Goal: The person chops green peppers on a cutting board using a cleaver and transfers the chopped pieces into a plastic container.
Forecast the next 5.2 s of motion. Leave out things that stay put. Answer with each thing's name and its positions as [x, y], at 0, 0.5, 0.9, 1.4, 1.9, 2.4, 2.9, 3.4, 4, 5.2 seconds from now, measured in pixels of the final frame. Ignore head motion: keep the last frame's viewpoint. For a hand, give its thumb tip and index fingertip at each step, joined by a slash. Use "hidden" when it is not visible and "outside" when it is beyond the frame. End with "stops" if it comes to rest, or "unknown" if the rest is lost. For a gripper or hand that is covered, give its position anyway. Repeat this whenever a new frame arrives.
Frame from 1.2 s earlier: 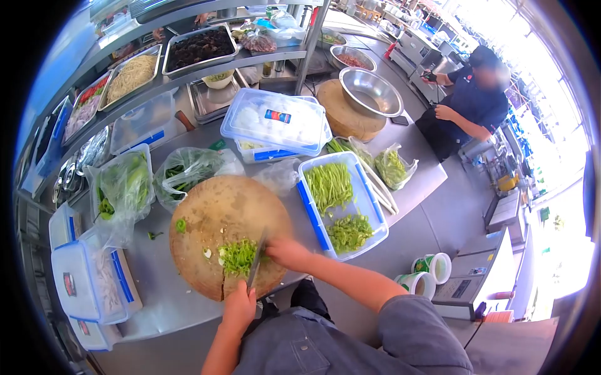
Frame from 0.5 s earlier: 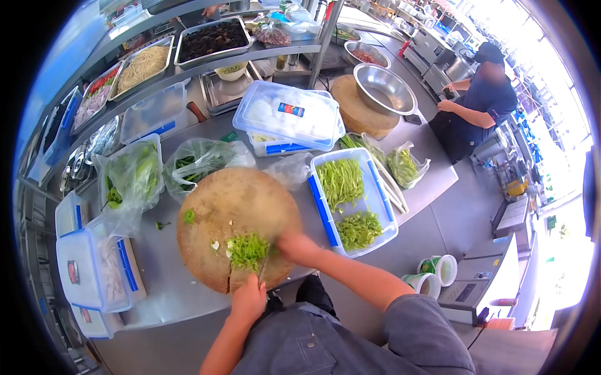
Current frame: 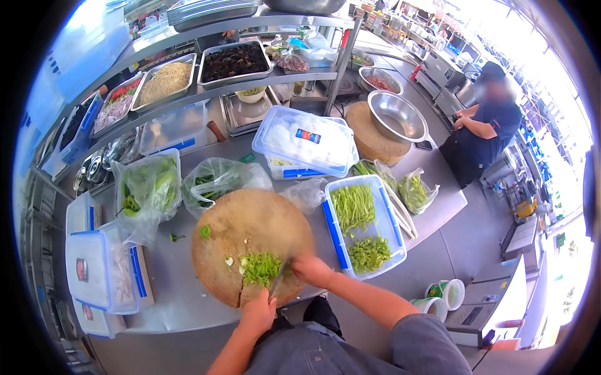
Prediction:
steel cleaver: [279, 276] [280, 277] [283, 275] [289, 270] [288, 268] [286, 270] [291, 270] [289, 272] [294, 274] [276, 278]
left hand: [274, 301]/[266, 300] [275, 304]/[265, 303] [276, 306]/[267, 304] [281, 301]/[273, 301] [279, 301]/[271, 301] [279, 305]/[270, 304] [282, 303]/[274, 302] [282, 303]/[273, 303] [284, 305]/[276, 304] [259, 316]/[263, 301]
right hand: [296, 273]/[294, 269] [297, 273]/[296, 269] [300, 272]/[297, 269] [300, 269]/[298, 267] [299, 271]/[298, 269] [302, 272]/[300, 268] [303, 271]/[302, 269] [304, 271]/[304, 269] [306, 270]/[305, 268] [278, 312]/[260, 289]

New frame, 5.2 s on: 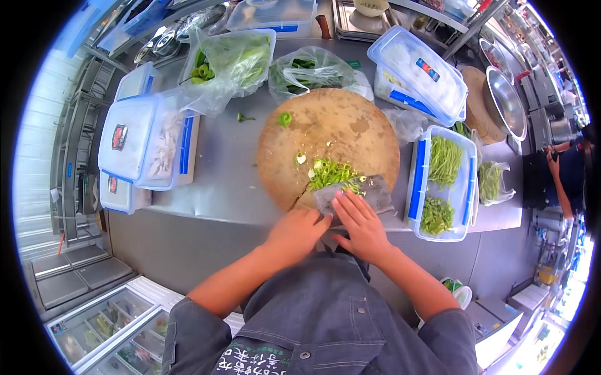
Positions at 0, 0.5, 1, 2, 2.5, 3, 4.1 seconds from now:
steel cleaver: [355, 197] [304, 201] [285, 178] [319, 188] [342, 190] [429, 201] [445, 196]
pile of chopped green peppers: [335, 176] [341, 178] [337, 180] [337, 176] [359, 173] [446, 196] [440, 203]
left hand: [316, 233]/[329, 217] [263, 234]/[274, 219] [272, 226]/[266, 209] [310, 221]/[308, 222] [331, 230]/[327, 226] [408, 224]/[400, 217] [421, 217]/[415, 211]
right hand: [337, 236]/[334, 203] [344, 210]/[350, 175] [354, 186]/[376, 169] [321, 188]/[342, 165] [351, 180]/[371, 166] [444, 193]/[456, 194] [458, 203]/[462, 197]

